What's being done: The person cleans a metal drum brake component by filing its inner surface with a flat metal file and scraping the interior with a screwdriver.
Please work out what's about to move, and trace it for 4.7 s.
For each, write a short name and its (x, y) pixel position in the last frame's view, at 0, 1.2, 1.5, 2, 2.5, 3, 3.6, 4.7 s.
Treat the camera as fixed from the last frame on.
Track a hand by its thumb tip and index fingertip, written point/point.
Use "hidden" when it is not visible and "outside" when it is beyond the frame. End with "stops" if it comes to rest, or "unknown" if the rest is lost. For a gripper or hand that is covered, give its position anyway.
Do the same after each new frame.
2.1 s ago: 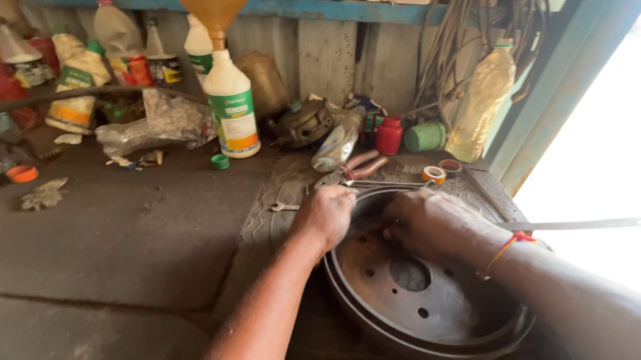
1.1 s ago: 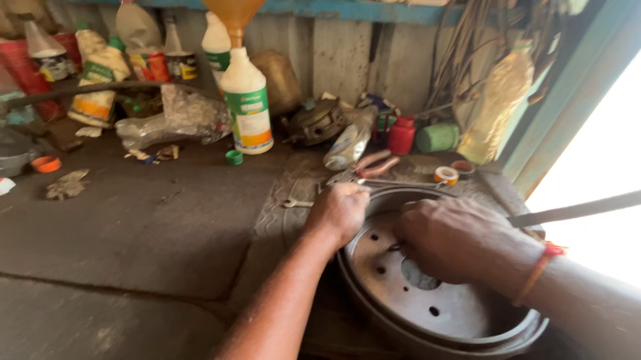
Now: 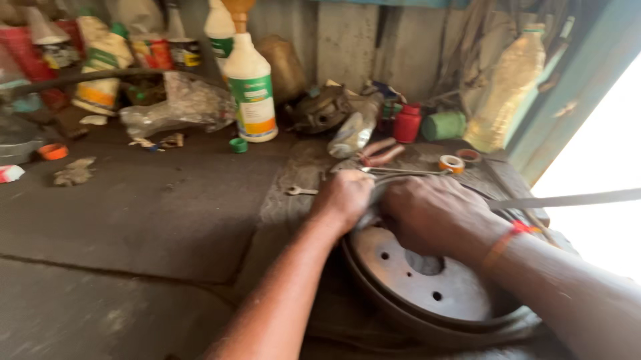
long flat metal blade (file): (531, 203) (546, 226) (545, 230) (555, 194) (443, 123) (501, 130) (467, 139) (450, 158)
left hand: (368, 179)/(366, 185) (368, 179)/(365, 188) (368, 176)/(367, 186) (420, 199)/(423, 186) (373, 151)/(380, 147) (415, 204)/(421, 190) (377, 180)/(373, 173) (378, 182)/(374, 173)
right hand: (392, 220)/(399, 223) (407, 228)/(400, 217) (414, 230)/(406, 209) (423, 214)/(428, 186) (458, 166)/(469, 181) (450, 173)/(448, 168) (422, 212)/(423, 221) (412, 216)/(398, 214)

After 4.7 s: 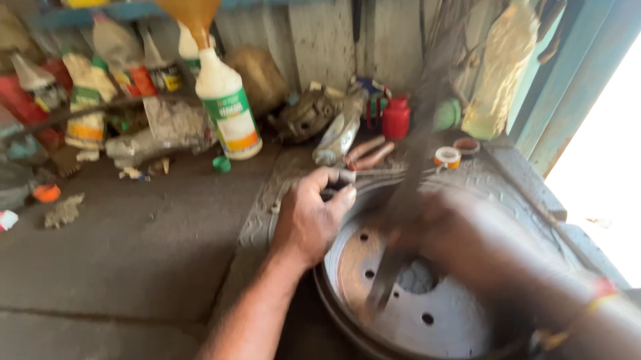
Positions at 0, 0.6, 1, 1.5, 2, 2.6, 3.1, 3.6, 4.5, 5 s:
long flat metal blade (file): (416, 160) (405, 167) (429, 136) (397, 171) (463, 130) (390, 165) (380, 166) (392, 159) (399, 166) (428, 152)
left hand: (352, 191)/(349, 180) (352, 188)/(350, 178) (349, 192)/(347, 182) (355, 197)/(344, 176) (348, 230)/(360, 207) (356, 218)/(360, 200) (359, 215)/(357, 203) (356, 215)/(355, 209) stops
right hand: (380, 235)/(362, 234) (382, 244)/(379, 240) (390, 220)/(396, 218) (373, 252)/(378, 249) (412, 206)/(423, 204) (378, 248)/(373, 245) (374, 255)/(382, 255) (375, 250)/(370, 233) (390, 242)/(387, 238) (394, 224)/(388, 230)

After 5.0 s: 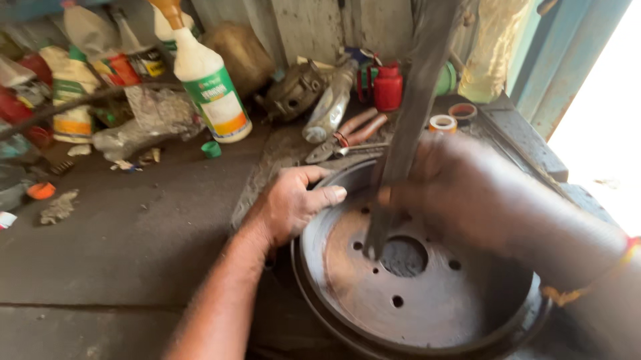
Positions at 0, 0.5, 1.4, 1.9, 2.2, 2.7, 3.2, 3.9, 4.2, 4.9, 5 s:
long flat metal blade (file): (411, 120) (388, 151) (393, 160) (385, 149) (374, 147) (390, 154) (417, 130) (397, 120) (405, 110) (442, 108) (449, 104)
left hand: (341, 194)/(349, 187) (343, 195)/(344, 189) (343, 192)/(337, 194) (339, 201)/(328, 181) (340, 192)/(325, 170) (338, 187)/(328, 177) (340, 191)/(329, 184) stops
right hand: (377, 200)/(373, 207) (361, 222)/(358, 219) (363, 217)/(363, 212) (368, 226)/(373, 225) (350, 247)/(362, 245) (368, 225)/(362, 223) (369, 208)/(375, 208) (355, 215)/(354, 205) (354, 209)/(362, 212) (366, 249)/(356, 228) (362, 233)/(358, 216)

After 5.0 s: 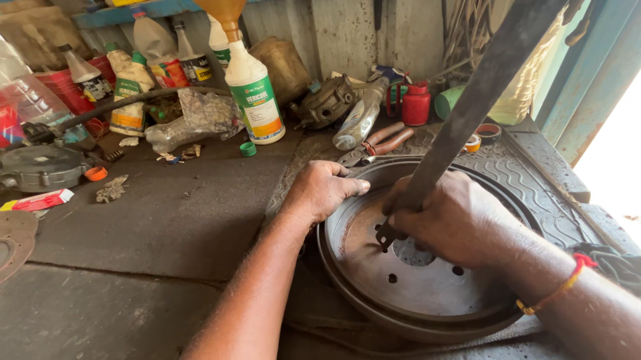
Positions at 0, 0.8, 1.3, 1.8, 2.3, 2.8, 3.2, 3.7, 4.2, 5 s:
long flat metal blade (file): (466, 115) (442, 118) (431, 129) (436, 120) (463, 115) (427, 128) (416, 123) (417, 131) (473, 120) (482, 127)
right hand: (385, 219)/(381, 206) (405, 221)/(403, 210) (385, 251)/(380, 244) (392, 219)/(385, 209) (381, 211)/(375, 201) (368, 248)/(365, 248) (369, 233)/(360, 224) (390, 195)/(391, 190) (388, 211)/(381, 194) (390, 222)/(376, 217)

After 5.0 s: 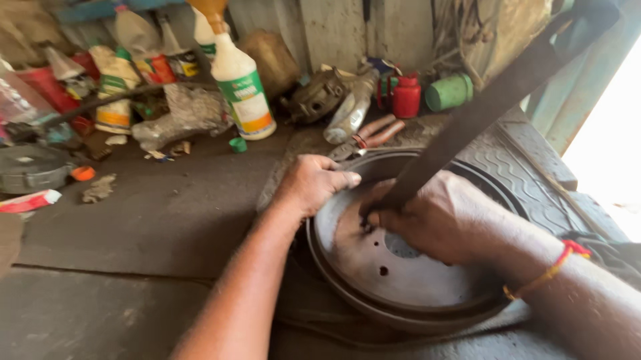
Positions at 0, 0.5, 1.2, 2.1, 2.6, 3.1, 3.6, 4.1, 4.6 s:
long flat metal blade (file): (471, 120) (450, 112) (410, 110) (397, 131) (363, 127) (400, 121) (414, 111) (475, 86) (389, 147)
left hand: (355, 179)/(344, 184) (355, 182)/(344, 184) (355, 179)/(342, 179) (353, 179)/(342, 183) (352, 180)/(343, 181) (354, 181)/(343, 184) (351, 180)/(340, 184) (335, 198)/(332, 187) (357, 178)/(356, 172)
right hand: (380, 217)/(367, 212) (373, 213)/(365, 200) (368, 218)/(363, 203) (381, 240)/(385, 235) (372, 257)/(382, 254) (380, 237)/(382, 228) (380, 214)/(376, 207) (407, 188)/(401, 177) (352, 263)/(348, 251)

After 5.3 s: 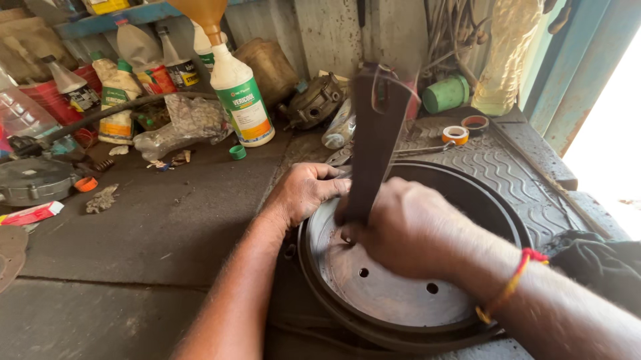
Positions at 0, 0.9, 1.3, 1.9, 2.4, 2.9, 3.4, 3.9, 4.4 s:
long flat metal blade (file): (373, 150) (388, 135) (399, 128) (372, 134) (370, 125) (364, 137) (398, 120) (396, 141) (392, 122)
left hand: (351, 184)/(350, 184) (349, 181)/(349, 183) (350, 184)/(346, 185) (348, 182)/(348, 184) (349, 183)/(347, 185) (351, 182)/(350, 186) (349, 184)/(345, 188) (348, 179)/(348, 184) (341, 170)/(347, 187)
right hand: (351, 236)/(343, 221) (342, 251)/(341, 243) (350, 246)/(343, 232) (353, 269)/(357, 261) (379, 231)/(378, 226) (355, 259)/(347, 251) (369, 231)/(357, 220) (349, 222)/(344, 209) (326, 246)/(322, 239)

